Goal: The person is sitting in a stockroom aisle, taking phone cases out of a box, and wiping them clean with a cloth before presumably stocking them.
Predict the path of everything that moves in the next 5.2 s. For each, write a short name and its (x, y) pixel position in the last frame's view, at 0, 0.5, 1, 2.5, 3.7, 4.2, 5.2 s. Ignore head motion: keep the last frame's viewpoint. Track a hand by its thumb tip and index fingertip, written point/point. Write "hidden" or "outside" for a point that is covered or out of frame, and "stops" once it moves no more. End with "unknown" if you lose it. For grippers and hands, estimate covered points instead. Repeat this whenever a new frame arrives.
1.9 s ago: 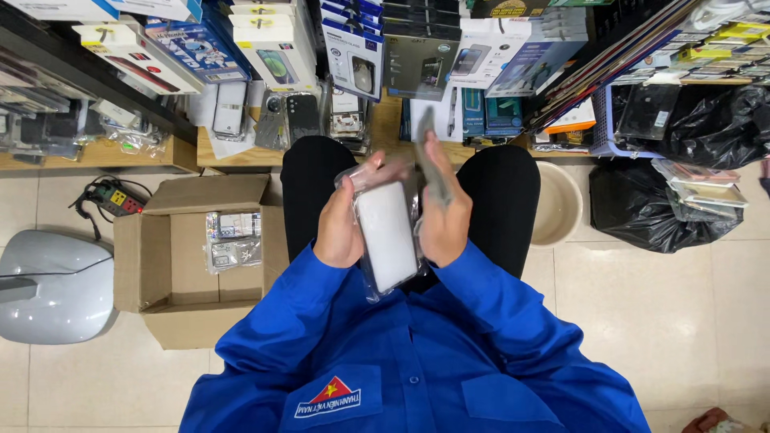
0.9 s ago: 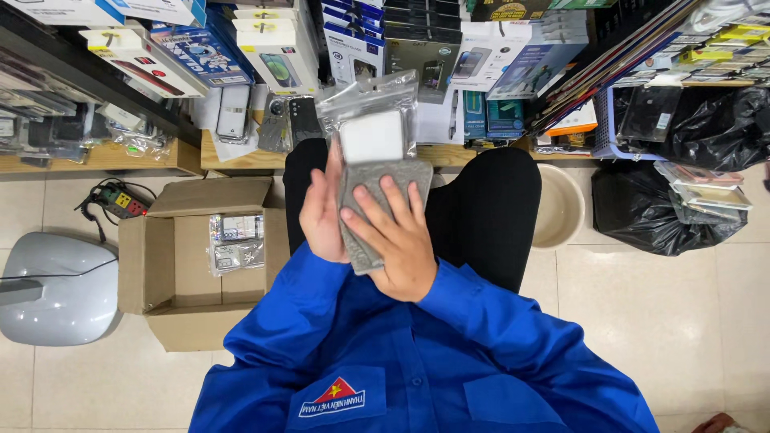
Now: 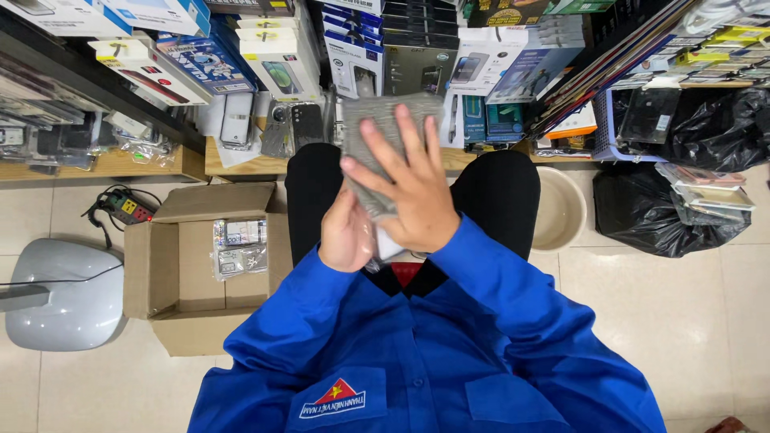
bagged white patterned phone cases: (383, 198) (332, 145) (315, 146) (348, 179) (363, 227) (337, 170) (381, 171)
gray cleaning cloth: (391, 147) (361, 224) (411, 223) (372, 241) (379, 182) (353, 238) (447, 197)
left hand: (346, 179)/(358, 144) (304, 161)/(302, 121) (280, 154)/(269, 120) (310, 158)/(369, 130) (345, 233)/(343, 178) (294, 153)/(332, 116) (349, 155)/(396, 128)
right hand: (377, 222)/(351, 157) (366, 288)/(331, 243) (426, 213)/(402, 207) (360, 286)/(336, 254) (357, 238)/(335, 187) (356, 307)/(323, 261) (467, 176)/(462, 181)

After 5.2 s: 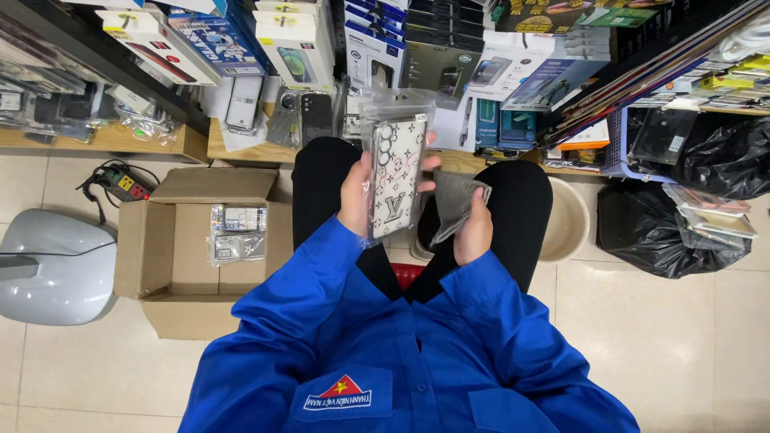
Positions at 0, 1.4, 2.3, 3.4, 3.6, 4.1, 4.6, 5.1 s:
bagged white patterned phone cases: (395, 172) (414, 188) (410, 204) (414, 182) (414, 179) (431, 192) (392, 169) (287, 133)
gray cleaning cloth: (456, 202) (463, 205) (457, 205) (464, 202) (464, 202) (481, 198) (500, 164) (488, 163)
left hand: (364, 153)/(413, 128) (412, 174)/(430, 155) (406, 183)/(413, 151) (412, 175)/(396, 147) (412, 176)/(401, 152) (425, 189)/(417, 166) (391, 159)/(379, 138) (280, 129)/(268, 122)
right hand: (479, 183)/(472, 186) (486, 186)/(467, 185) (487, 188)/(469, 186) (487, 187)/(472, 183) (487, 187)/(471, 184) (499, 180)/(480, 175) (555, 146)/(518, 140) (541, 137)/(505, 133)

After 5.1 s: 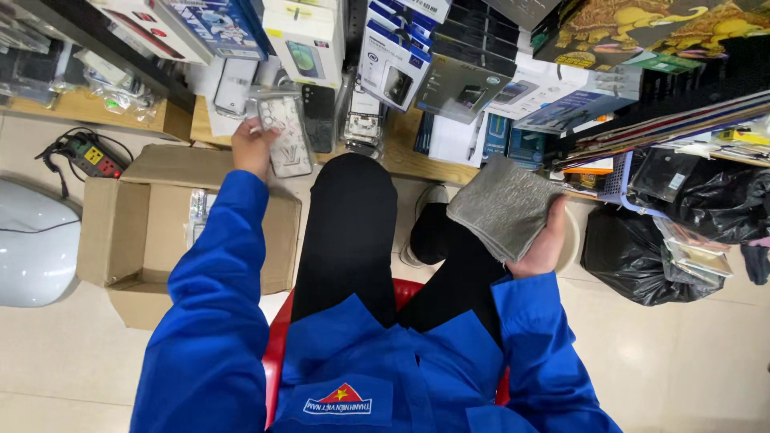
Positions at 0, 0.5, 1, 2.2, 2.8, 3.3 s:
bagged white patterned phone cases: (284, 132) (319, 121) (365, 120) (397, 140) (395, 159) (393, 160)
left hand: (277, 129)/(264, 118) (320, 113)/(305, 105) (362, 105)/(357, 109) (386, 151)/(379, 150) (379, 175)/(376, 166) (376, 173)/(370, 166)
right hand: (566, 190)/(527, 177) (569, 195)/(535, 183) (564, 194)/(528, 182) (557, 203)/(526, 192) stops

